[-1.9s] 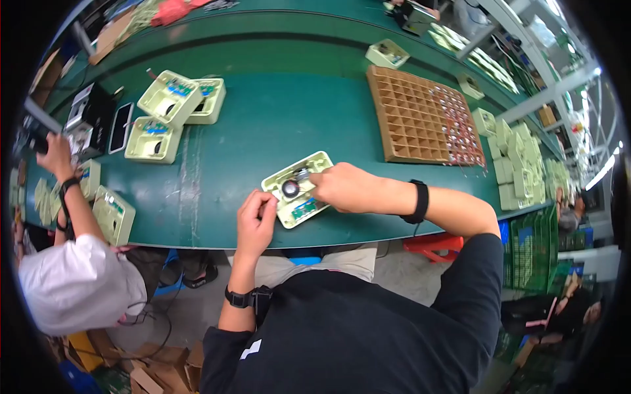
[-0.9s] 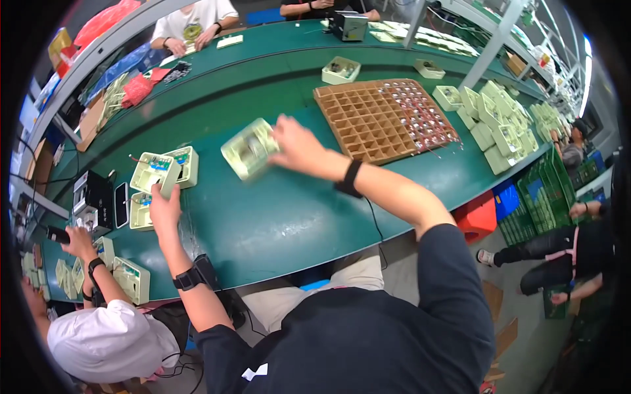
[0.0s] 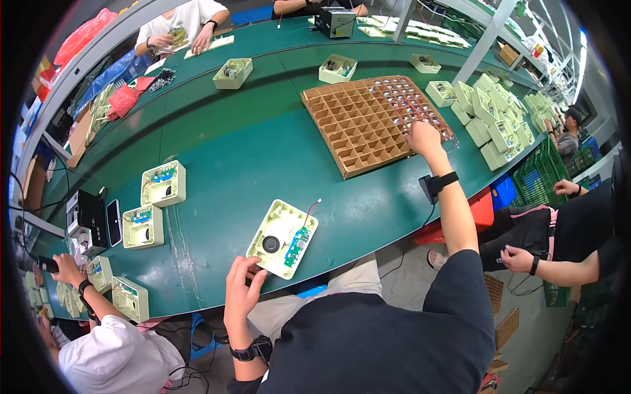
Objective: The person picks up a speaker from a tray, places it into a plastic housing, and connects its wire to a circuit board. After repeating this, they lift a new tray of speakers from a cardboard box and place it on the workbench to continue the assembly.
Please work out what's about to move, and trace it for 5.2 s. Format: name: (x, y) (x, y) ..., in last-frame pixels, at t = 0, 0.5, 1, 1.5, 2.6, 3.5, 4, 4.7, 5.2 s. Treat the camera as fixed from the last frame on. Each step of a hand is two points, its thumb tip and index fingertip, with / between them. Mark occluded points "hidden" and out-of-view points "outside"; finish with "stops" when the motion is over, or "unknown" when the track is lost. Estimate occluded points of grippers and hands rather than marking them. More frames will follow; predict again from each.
pale green plastic housing with circuit board: (282, 238) (281, 234) (289, 236) (276, 227) (289, 242) (286, 243) (280, 247) (282, 246) (285, 244)
small round speaker with red wire: hidden (407, 133) (328, 182) (300, 249) (290, 225) hidden hidden (281, 229) (285, 224)
left hand: (263, 272)/(258, 264) (260, 265)/(256, 258) (286, 246)/(276, 229) (304, 260)/(287, 251) (305, 264)/(270, 215) (304, 261)/(278, 222) (291, 260)/(277, 252) (285, 254)/(279, 254) (278, 252)/(272, 251)
right hand: (410, 135)/(413, 133) (407, 130)/(408, 126) (345, 180)/(355, 168) (309, 252)/(305, 233) (297, 223)/(294, 219) (300, 232)/(292, 229) (294, 248)/(283, 247) (294, 251)/(289, 249) (307, 246)/(308, 244)

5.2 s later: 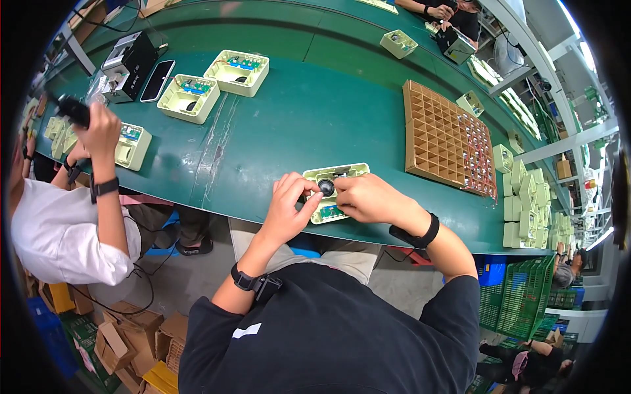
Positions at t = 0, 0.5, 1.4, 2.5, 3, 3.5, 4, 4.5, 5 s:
pale green plastic housing with circuit board: (335, 192) (337, 190) (346, 188) (341, 187) (329, 189) (330, 189) (343, 169) (403, 45) (403, 45)
pale green plastic housing with circuit board: (129, 146) (129, 146) (129, 146) (129, 146) (129, 146) (129, 146) (237, 154) (348, 186) (348, 186)
small round speaker with red wire: hidden hidden hidden hidden hidden hidden hidden (459, 123) (477, 108)
left hand: (318, 196)/(314, 192) (311, 195)/(308, 192) (308, 200)/(307, 189) (308, 198)/(309, 188) (311, 200)/(312, 188) (282, 195)/(278, 176) (249, 194)/(238, 179) (298, 224)/(295, 181) (308, 222)/(304, 177)
right hand: (346, 207)/(348, 206) (340, 211)/(342, 209) (383, 207)/(379, 198) (357, 204)/(353, 203) (362, 211)/(362, 209) (349, 205)/(345, 196) (341, 201)/(347, 186) (454, 127)/(460, 126) (487, 105)/(483, 105)

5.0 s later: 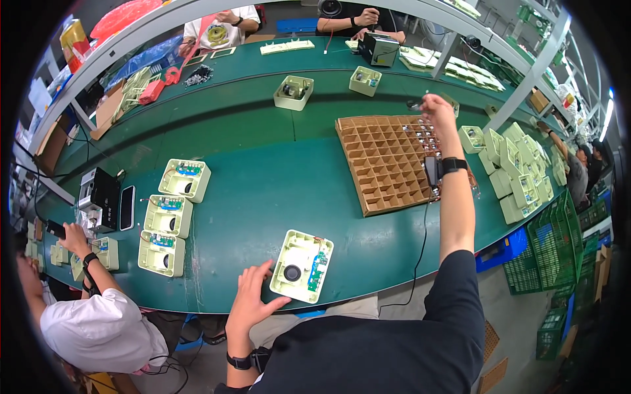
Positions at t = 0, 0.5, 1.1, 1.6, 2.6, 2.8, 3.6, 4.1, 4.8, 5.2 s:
pale green plastic housing with circuit board: (302, 266) (302, 266) (302, 266) (302, 270) (302, 277) (297, 281) (291, 287) (298, 282) stops
small round speaker with red wire: (415, 105) (319, 290) (304, 278) (319, 261) (311, 258) (310, 258) (308, 261) stops
left hand: (288, 297)/(269, 261) (325, 295)/(320, 268) (306, 292)/(296, 275) (287, 265)/(290, 246) (297, 264)/(302, 249) (297, 265)/(301, 249) (302, 264)/(302, 254) (302, 259)/(304, 251) (295, 254)/(299, 251) (294, 256)/(299, 253)
right hand: (423, 96)/(419, 99) (357, 284)/(343, 270) (308, 284)/(311, 272) (323, 265)/(327, 256) (316, 260)/(313, 256) (302, 271)/(296, 267) (298, 288)/(294, 285) (324, 285)/(322, 283) (315, 282)/(313, 278) (359, 271)/(344, 272)

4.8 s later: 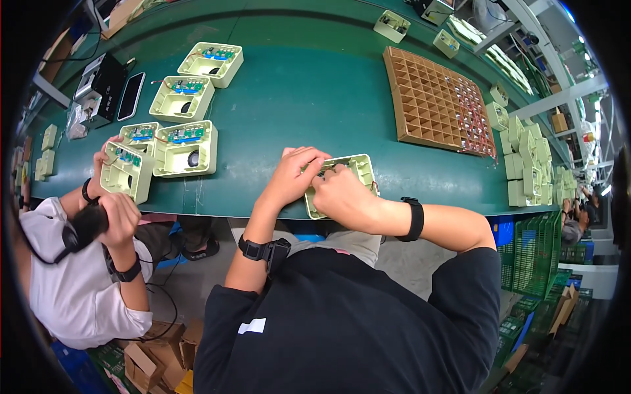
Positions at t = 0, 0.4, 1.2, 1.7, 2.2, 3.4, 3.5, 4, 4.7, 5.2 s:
pale green plastic housing with circuit board: (341, 186) (340, 186) (340, 187) (327, 193) (325, 190) (388, 17) stops
pale green plastic housing with circuit board: (126, 170) (126, 170) (126, 170) (126, 170) (126, 170) (328, 179) (331, 171) (331, 171) (331, 171) (327, 189)
small round speaker with red wire: (341, 171) (341, 171) (341, 171) (341, 171) (329, 176) hidden hidden hidden hidden hidden
small round speaker with red wire: hidden hidden hidden hidden hidden (468, 108) (463, 99) (345, 207) (334, 199) (345, 188)
left hand: (323, 162)/(327, 161) (322, 164)/(326, 162) (322, 165)/(325, 162) (326, 165)/(328, 163) (170, 167)/(155, 154) (298, 214)/(311, 177) (305, 212)/(313, 168) (340, 222)/(341, 199) (330, 209)/(317, 189) (308, 178)/(318, 158)
right hand: (335, 199)/(334, 194) (387, 196)/(373, 192) (361, 199)/(357, 197) (363, 203)/(362, 200) (335, 215)/(345, 195) (480, 109)/(476, 111) (484, 112)/(478, 112) (385, 184)/(372, 189) (337, 203)/(345, 189) (345, 193)/(355, 183)

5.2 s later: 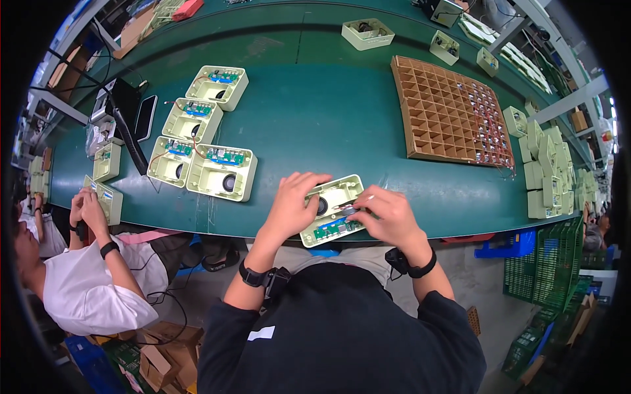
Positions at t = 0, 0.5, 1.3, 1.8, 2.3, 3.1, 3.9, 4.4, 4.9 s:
small round speaker with red wire: (349, 211) (339, 198) (336, 197) hidden hidden (335, 194) stops
left hand: (316, 198)/(326, 178) (328, 207)/(334, 185) (329, 206)/(336, 185) (330, 207)/(336, 183) (333, 211)/(336, 184) (303, 200)/(305, 191) (308, 197)/(309, 193) (316, 196)/(315, 191) (341, 203)/(341, 190)
right hand: (351, 214)/(360, 205) (345, 201)/(348, 196) (341, 201)/(342, 198) (339, 207)/(335, 199) (331, 219)/(317, 216) (335, 208)/(332, 200) (344, 230)/(346, 230) (344, 221)/(344, 221) (345, 241)/(358, 176)

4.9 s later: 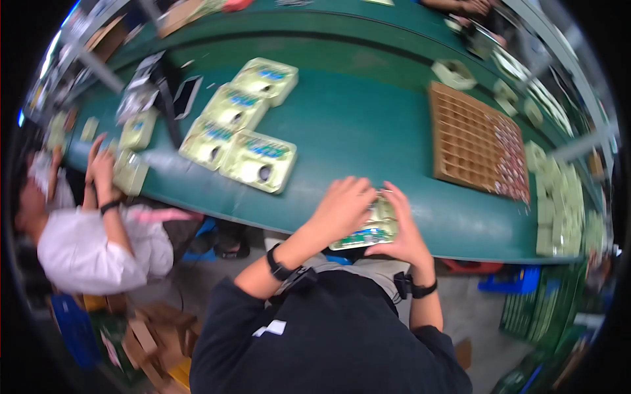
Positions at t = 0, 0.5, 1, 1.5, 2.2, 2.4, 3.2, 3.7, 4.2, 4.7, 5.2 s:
pale green plastic housing with circuit board: (367, 223) (364, 223) (362, 222) (362, 220) (358, 219) (360, 220) (348, 209) (349, 206) (347, 205) (337, 193) (329, 187)
left hand: (367, 212)/(370, 199) (360, 212)/(362, 201) (358, 211)/(356, 199) (361, 211)/(356, 202) (361, 209)/(356, 198) (361, 210)/(355, 201) (349, 196)/(343, 187) (349, 197)/(345, 188) (342, 196)/(342, 186) (327, 177)/(327, 164) (342, 181)/(341, 169)
right hand: (367, 248)/(388, 187) (361, 250)/(383, 193) (359, 250)/(379, 197) (380, 232)/(398, 196) (378, 225)/(376, 223) (375, 230)/(372, 227) (354, 218)/(357, 213) (346, 218)/(351, 215) (339, 227)/(344, 224) (347, 207)/(353, 201) (334, 184)/(344, 178)

